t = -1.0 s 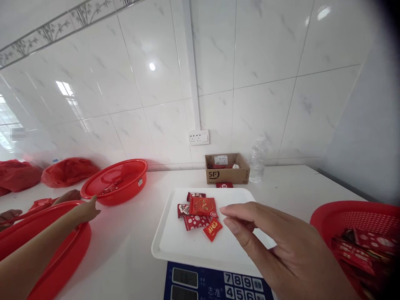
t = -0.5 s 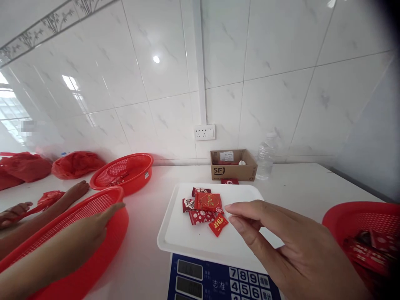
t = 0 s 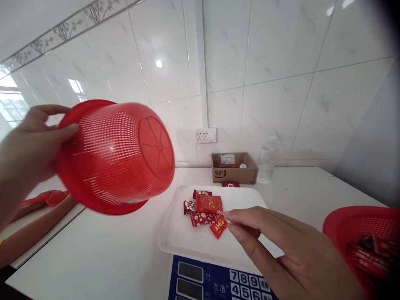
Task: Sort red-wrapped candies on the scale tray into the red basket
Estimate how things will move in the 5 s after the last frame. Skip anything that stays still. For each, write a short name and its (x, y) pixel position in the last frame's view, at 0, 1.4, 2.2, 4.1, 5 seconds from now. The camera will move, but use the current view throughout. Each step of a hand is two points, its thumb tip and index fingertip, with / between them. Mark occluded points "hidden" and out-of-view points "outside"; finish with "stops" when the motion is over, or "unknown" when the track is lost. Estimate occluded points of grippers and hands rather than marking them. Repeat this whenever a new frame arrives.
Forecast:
bunch of red-wrapped candies: (205, 212) (205, 212) (210, 212) (164, 179) (164, 179)
right hand: (233, 222)/(223, 225) (253, 226)/(238, 230) (245, 215)/(233, 216) (248, 223)/(240, 222) outside

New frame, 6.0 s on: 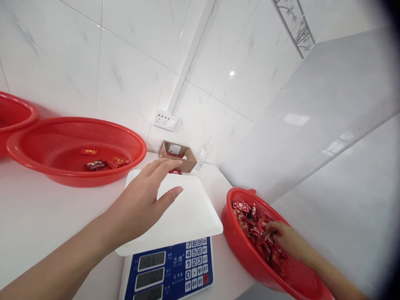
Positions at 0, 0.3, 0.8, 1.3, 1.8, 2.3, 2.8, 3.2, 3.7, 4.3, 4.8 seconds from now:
large red date snack packet: hidden (245, 205) (197, 190) (198, 197) (195, 201) (195, 197) (197, 190) (195, 193) (200, 193) (198, 196) (197, 197)
small dark red candy: hidden hidden (182, 191) (172, 196) (175, 202) (175, 205) (175, 206) (175, 208) (189, 214) stops
small red candy with yellow lettering: hidden hidden hidden (186, 181) (185, 186) (179, 191) (172, 190) (180, 202) hidden hidden hidden
left hand: (178, 185)/(180, 163) (187, 202)/(189, 180) (188, 197)/(180, 166) (183, 178)/(180, 176) (185, 181)/(181, 182) (188, 191)/(189, 194) (178, 186)/(177, 191) (186, 191)/(184, 196) (191, 192)/(189, 199) (197, 204)/(188, 208) (198, 204)/(189, 206)
right hand: (275, 233)/(266, 235) (246, 205)/(235, 203) (190, 185)/(180, 184) (191, 192)/(184, 200) (187, 197)/(178, 202) (188, 199)/(180, 181) (192, 188)/(189, 166) (188, 194)/(195, 162) (203, 196)/(192, 203) (206, 201)/(193, 210) (203, 197)/(198, 210)

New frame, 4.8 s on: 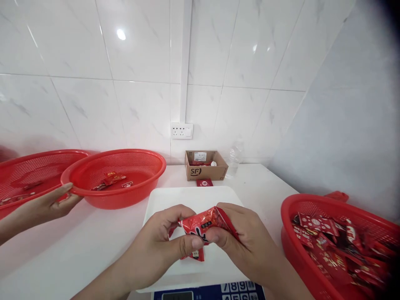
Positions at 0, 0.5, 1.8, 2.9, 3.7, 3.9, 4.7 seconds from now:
large red date snack packet: (208, 225) (206, 227) (217, 233) (197, 225) (187, 215) (191, 218) (193, 225)
left hand: (207, 237)/(201, 236) (203, 232)/(198, 241) (199, 237)/(206, 231) (197, 232)/(201, 233) (192, 220)/(194, 212) (197, 227)/(200, 220) (191, 229)/(186, 221)
right hand: (205, 229)/(215, 243) (191, 259)/(199, 244) (188, 241)/(205, 254) (204, 231)/(202, 238) (194, 233)/(193, 227) (194, 232)/(200, 236) (192, 240)/(196, 227)

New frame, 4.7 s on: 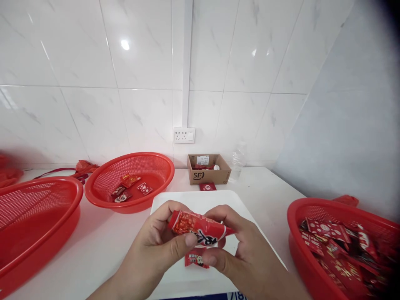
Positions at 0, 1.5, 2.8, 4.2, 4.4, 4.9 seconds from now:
large red date snack packet: (198, 230) (204, 234) (208, 233) (202, 230) (202, 228) (209, 236)
left hand: (196, 234)/(190, 226) (203, 235)/(203, 239) (206, 238)/(203, 237) (197, 234)/(195, 237) (203, 230)/(200, 234) (200, 233)/(203, 247)
right hand: (197, 245)/(200, 233) (198, 244)/(203, 259) (197, 247)/(202, 248) (205, 234)/(201, 239) (194, 244)/(194, 239) (195, 250)/(196, 256)

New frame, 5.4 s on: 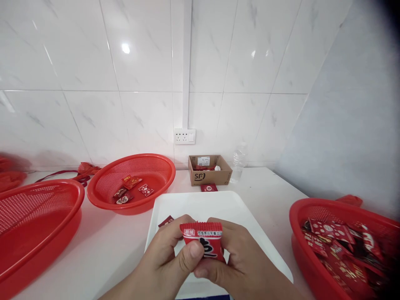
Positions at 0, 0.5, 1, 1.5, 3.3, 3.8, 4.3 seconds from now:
large red date snack packet: (203, 242) (203, 244) (212, 232) (239, 200) hidden (211, 225) (211, 225)
red and white candy packet: hidden hidden hidden hidden (357, 251) (281, 227) (214, 205)
left hand: (203, 239)/(208, 256) (203, 234)/(213, 251) (216, 239)/(215, 262) (200, 256)/(202, 216) (347, 259)/(342, 250) unknown
right hand: (187, 260)/(196, 261) (198, 262)/(189, 262) (204, 238)/(202, 243) (236, 198)/(230, 187) unknown

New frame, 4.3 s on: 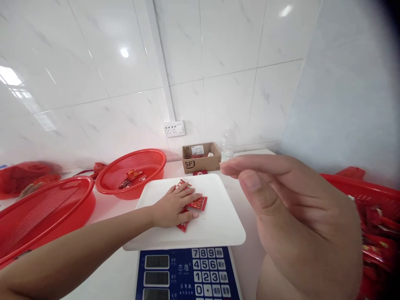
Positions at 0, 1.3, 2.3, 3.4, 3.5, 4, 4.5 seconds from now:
round red plastic basket: (131, 173) hidden (107, 183) (124, 176) stops
large red date snack packet: (197, 203) (197, 203) (197, 203) (197, 203) (197, 203) (195, 213) (190, 218)
small maroon candy: (160, 201) (160, 201) (160, 201) (160, 201) (160, 201) (174, 196) (188, 191)
red and white candy packet: (183, 185) (169, 192) (169, 192) (169, 192) (169, 192) (182, 193) (186, 191)
right hand: (238, 169)/(228, 167) (202, 179)/(194, 177) (183, 181)/(182, 180) (178, 184)/(174, 185) (180, 186)/(175, 186) (180, 186)/(174, 185) (184, 186)/(178, 185)

